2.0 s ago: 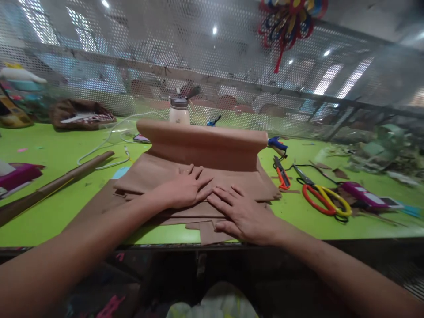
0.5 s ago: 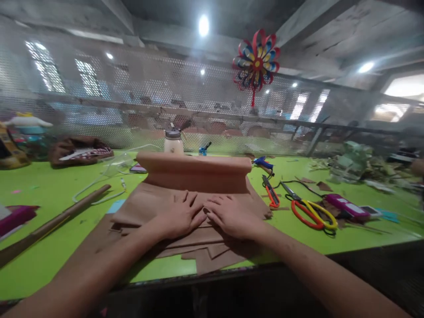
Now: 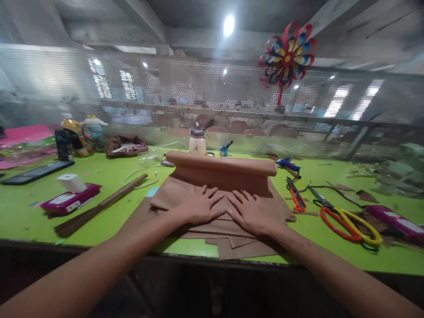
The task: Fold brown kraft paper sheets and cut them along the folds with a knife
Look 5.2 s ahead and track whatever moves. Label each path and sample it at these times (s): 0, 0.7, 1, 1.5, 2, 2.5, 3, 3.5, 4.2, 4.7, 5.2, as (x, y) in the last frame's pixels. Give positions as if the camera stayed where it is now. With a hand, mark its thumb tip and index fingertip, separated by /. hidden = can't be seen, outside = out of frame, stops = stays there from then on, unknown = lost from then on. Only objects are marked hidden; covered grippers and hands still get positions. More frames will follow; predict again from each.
brown kraft paper roll with unrolled end: (220, 185) (221, 181) (218, 180) (218, 178) (215, 182) (217, 173) (218, 178) (217, 178) stops
left hand: (226, 211)/(225, 194) (181, 204)/(179, 191) (202, 194)/(202, 186) (212, 204)/(210, 189) (193, 201)/(184, 197) (226, 175)/(228, 170) (220, 183)/(223, 176) (223, 185)/(222, 174) (228, 189)/(233, 189) (236, 191)/(234, 187) (239, 196)/(233, 192)
right hand: (229, 211)/(229, 195) (229, 211)/(229, 196) (229, 210)/(228, 196) (244, 210)/(241, 195) (265, 213)/(262, 199) (266, 216)/(260, 201) (274, 216)/(269, 195) (278, 208)/(272, 187) (280, 212)/(263, 205) (295, 188)/(297, 190) (297, 194)/(288, 189)

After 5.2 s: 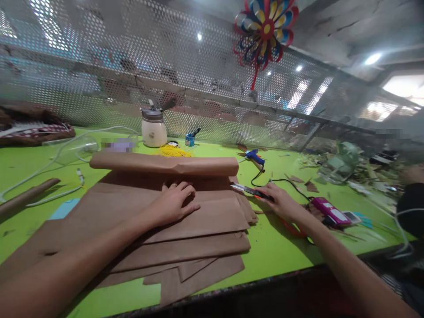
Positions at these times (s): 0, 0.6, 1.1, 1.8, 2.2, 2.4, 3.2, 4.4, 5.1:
orange and black utility knife: (255, 193) (257, 198) (269, 225) (271, 226) (270, 227) (271, 228) (269, 232) (261, 234) (257, 238)
left hand: (199, 206)/(193, 199) (199, 205)/(198, 193) (201, 206)/(202, 193) stops
right hand: (259, 197)/(251, 191) (258, 202)/(249, 198) (271, 232)/(258, 222) (274, 236)/(263, 224) (271, 236)/(261, 224) (276, 239)/(266, 226) (266, 241)/(257, 228) (257, 244)/(249, 231) (255, 248)/(248, 236)

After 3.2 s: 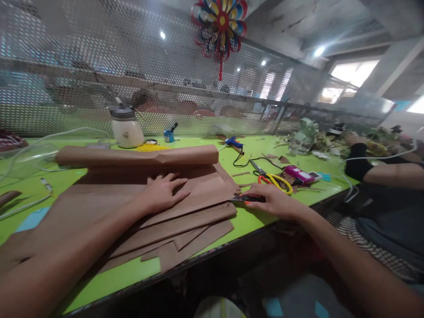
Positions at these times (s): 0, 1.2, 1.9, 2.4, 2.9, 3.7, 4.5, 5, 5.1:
brown kraft paper roll with unrolled end: (147, 175) (148, 178) (146, 180) (148, 180) (150, 180) (153, 184) (156, 184) (154, 178) (153, 177)
orange and black utility knife: (250, 199) (243, 202) (240, 205) (229, 205) (214, 211) (197, 219) (176, 227) (187, 223) (185, 224)
left hand: (189, 192)/(187, 181) (191, 193)/(188, 181) (191, 192)/(189, 182) (190, 191)/(189, 183) (190, 191)/(189, 183) (191, 193)/(190, 185) (191, 194)/(189, 185) (187, 191)/(189, 179) (178, 195)/(180, 191)
right hand: (248, 205)/(240, 198) (240, 208)/(233, 201) (238, 210)/(233, 205) (227, 213)/(223, 207) (214, 218)/(211, 213) (195, 227)/(192, 222) (176, 235)/(174, 233) (187, 233)/(186, 226) (188, 233)/(187, 227)

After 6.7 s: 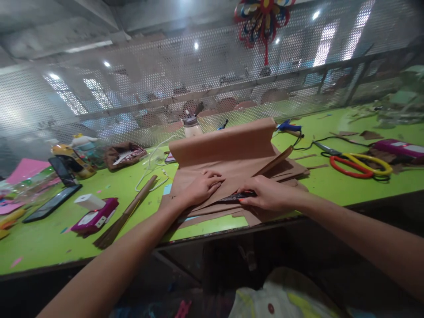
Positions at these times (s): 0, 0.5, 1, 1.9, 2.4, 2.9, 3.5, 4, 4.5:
brown kraft paper roll with unrolled end: (223, 162) (223, 162) (224, 160) (226, 160) (226, 159) (227, 159) (226, 156) (234, 146) (234, 146)
orange and black utility knife: (238, 196) (233, 199) (225, 201) (207, 209) (200, 213) (199, 215) (292, 153) (314, 154) (314, 154)
left hand: (220, 184)/(225, 180) (220, 183)/(225, 180) (218, 181)/(223, 178) (220, 185)/(224, 180) (219, 183)/(224, 178) (220, 183)/(223, 178) (228, 189)/(224, 179) (235, 195)/(228, 175) (228, 195)/(222, 172)
right hand: (243, 202)/(240, 203) (238, 204)/(239, 207) (231, 206)/(234, 210) (213, 211)/(214, 209) (206, 216)/(207, 212) (206, 217)/(206, 214) (284, 160)/(277, 154) (276, 163)/(269, 156) (260, 173)/(253, 178)

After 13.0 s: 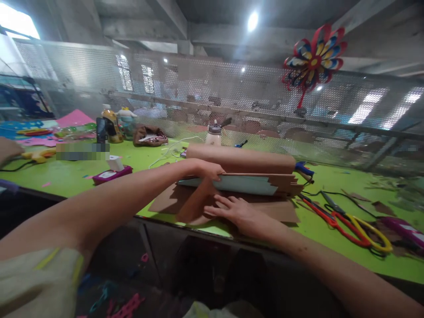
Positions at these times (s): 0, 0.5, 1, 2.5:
brown kraft paper strip: (212, 206) (213, 207) (216, 215) (226, 213)
right hand: (234, 219)/(206, 209) (233, 222)/(208, 219) (195, 205)/(187, 196) (210, 211)/(210, 207)

